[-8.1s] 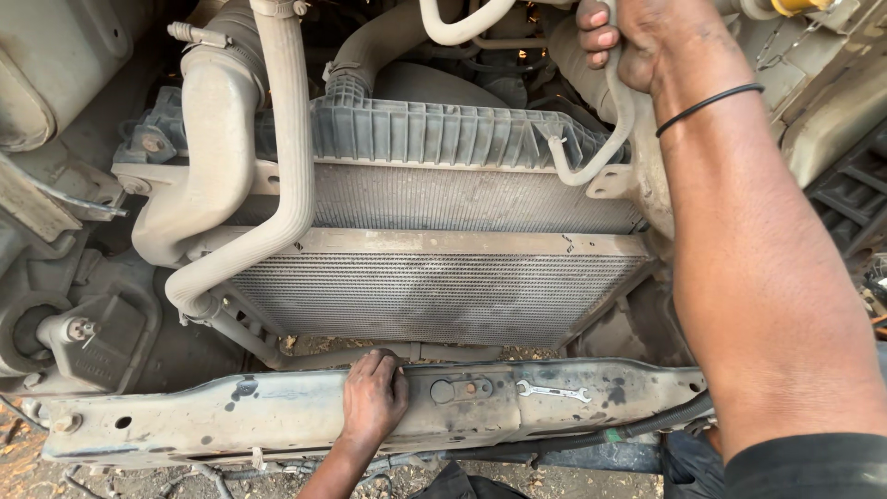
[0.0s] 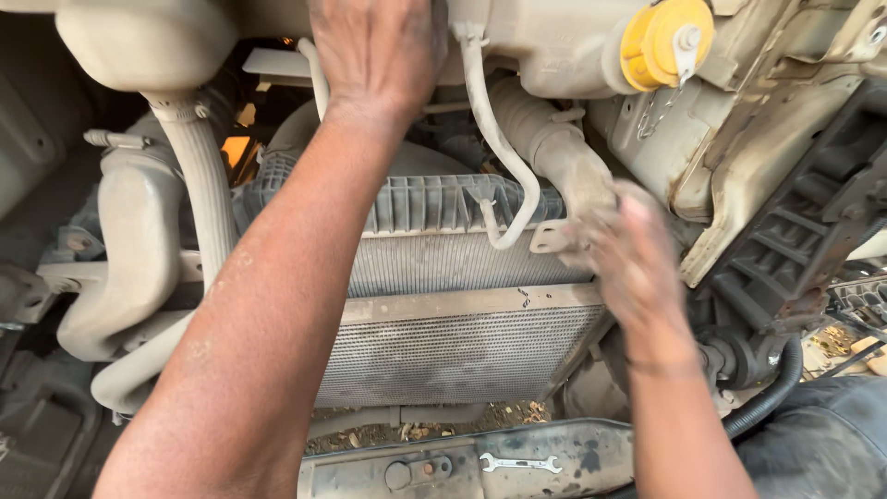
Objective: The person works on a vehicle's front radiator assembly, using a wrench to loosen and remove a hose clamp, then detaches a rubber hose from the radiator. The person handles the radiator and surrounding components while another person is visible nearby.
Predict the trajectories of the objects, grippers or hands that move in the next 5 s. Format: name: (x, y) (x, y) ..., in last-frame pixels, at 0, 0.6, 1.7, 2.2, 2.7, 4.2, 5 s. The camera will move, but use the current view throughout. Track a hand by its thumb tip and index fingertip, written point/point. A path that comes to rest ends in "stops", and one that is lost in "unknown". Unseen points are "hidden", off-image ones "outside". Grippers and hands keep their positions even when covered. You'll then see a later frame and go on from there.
right hand: (634, 208)/(612, 188) (504, 386)/(513, 390) (411, 426)/(431, 421) (412, 430)/(433, 443) (417, 430)/(431, 435) (420, 426)/(436, 429) (424, 425)/(440, 424)

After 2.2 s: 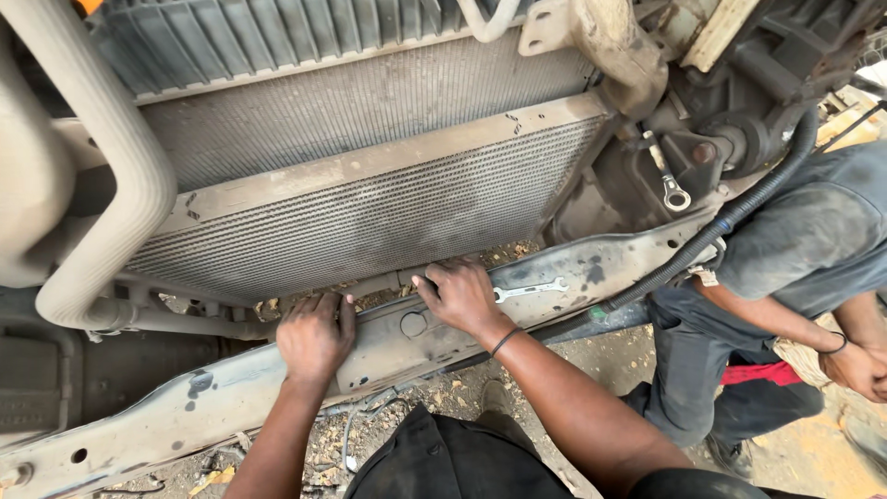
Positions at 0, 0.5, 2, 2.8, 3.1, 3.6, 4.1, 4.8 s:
left hand: (345, 294)/(336, 304) (347, 298)/(337, 302) (351, 296)/(343, 301) (185, 161)/(104, 146) (215, 161)/(155, 160) (212, 165)/(149, 157) (201, 168)/(120, 154) (211, 169)/(146, 162)
right hand: (415, 278)/(438, 287) (419, 278)/(434, 280) (422, 274)/(437, 275) (425, 273)/(440, 269) (425, 272)/(440, 268) (425, 269)/(441, 261) (499, 252)/(492, 261) (630, 281)/(610, 278)

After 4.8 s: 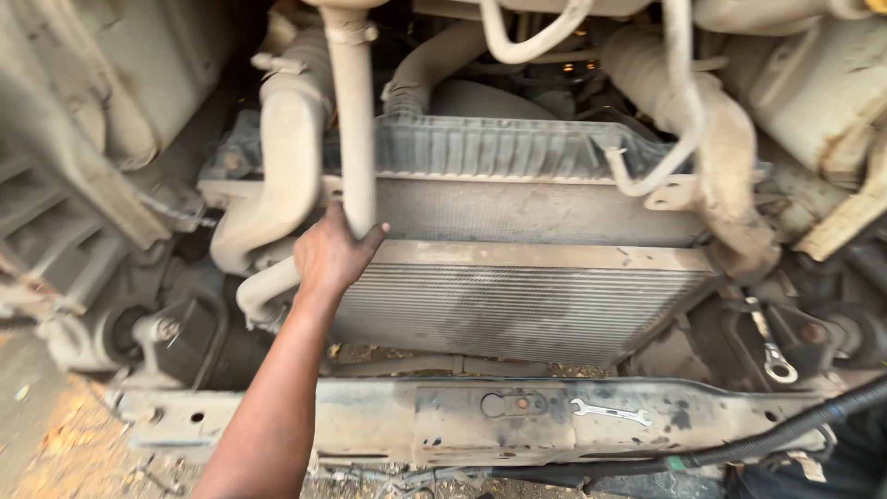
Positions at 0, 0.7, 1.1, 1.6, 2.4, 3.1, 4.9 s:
left hand: (385, 231)/(343, 214) (328, 292)/(310, 247) (325, 282)/(290, 252) (237, 307)/(252, 287) (227, 293)/(252, 295) (254, 298)/(290, 293) unknown
right hand: (711, 447)/(688, 437) outside outside outside outside (453, 424)/(470, 417) outside

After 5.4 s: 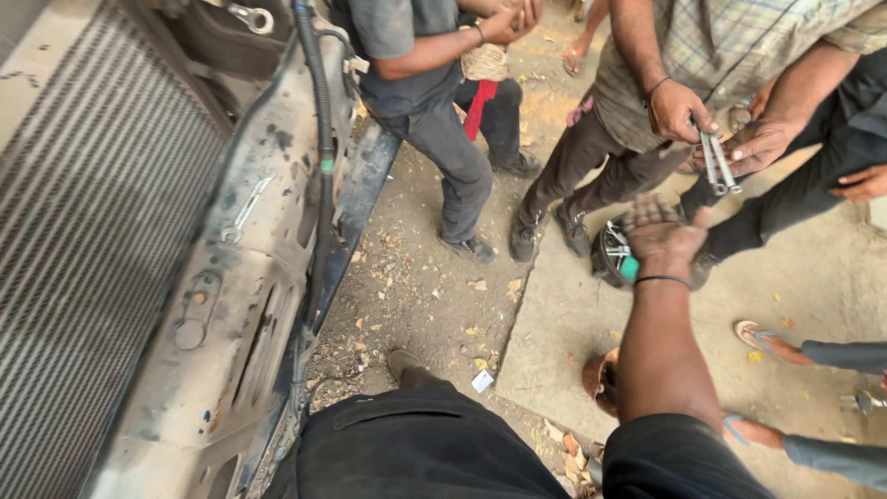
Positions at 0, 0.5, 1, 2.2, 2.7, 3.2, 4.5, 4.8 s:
long silver ring spanner: (722, 161) (632, 183) (245, 352) (124, 422) stops
shorter silver ring spanner: (708, 161) (631, 188) (246, 354) (126, 424) stops
right hand: (707, 207)/(656, 195) (632, 145)/(619, 159) (274, 352)/(266, 339) (159, 388)/(145, 368) (364, 409)/(368, 395) (436, 414)/(445, 416) (157, 393)/(145, 387) (157, 383)/(145, 375)

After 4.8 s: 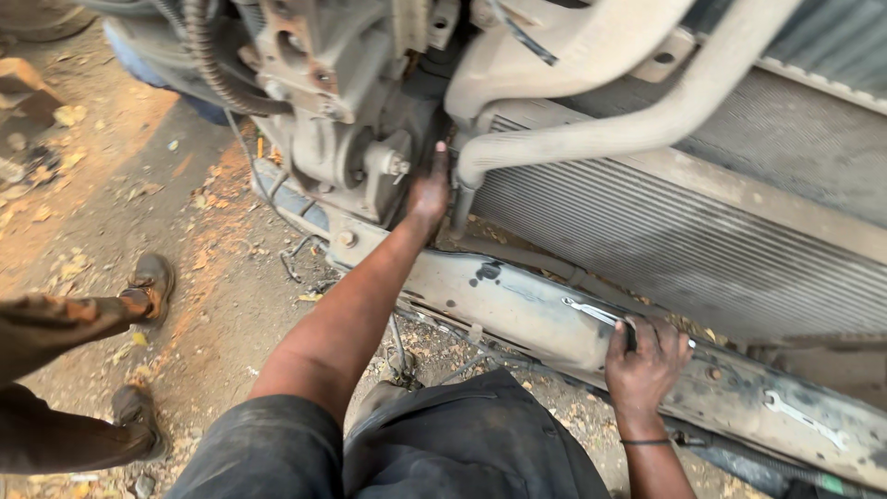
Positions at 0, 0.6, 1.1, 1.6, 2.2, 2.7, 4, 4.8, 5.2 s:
long silver ring spanner: (621, 322) (621, 322) (621, 322) (621, 322) (625, 329) (615, 336) (598, 317) stops
shorter silver ring spanner: (615, 323) (615, 323) (615, 323) (615, 323) (614, 332) (592, 348) (603, 350) outside outside
left hand: (445, 137)/(438, 161) (451, 136)/(439, 168) (446, 157)/(439, 161) (415, 162)/(451, 125) (445, 135)/(453, 153) (439, 142)/(450, 156) (435, 153)/(439, 156) outside outside
right hand: (618, 325)/(632, 321) (612, 331)/(622, 338) (618, 340)/(632, 337) (612, 346)/(632, 338) (613, 356)/(627, 341) (606, 356)/(617, 348) (587, 349)/(565, 326) outside outside

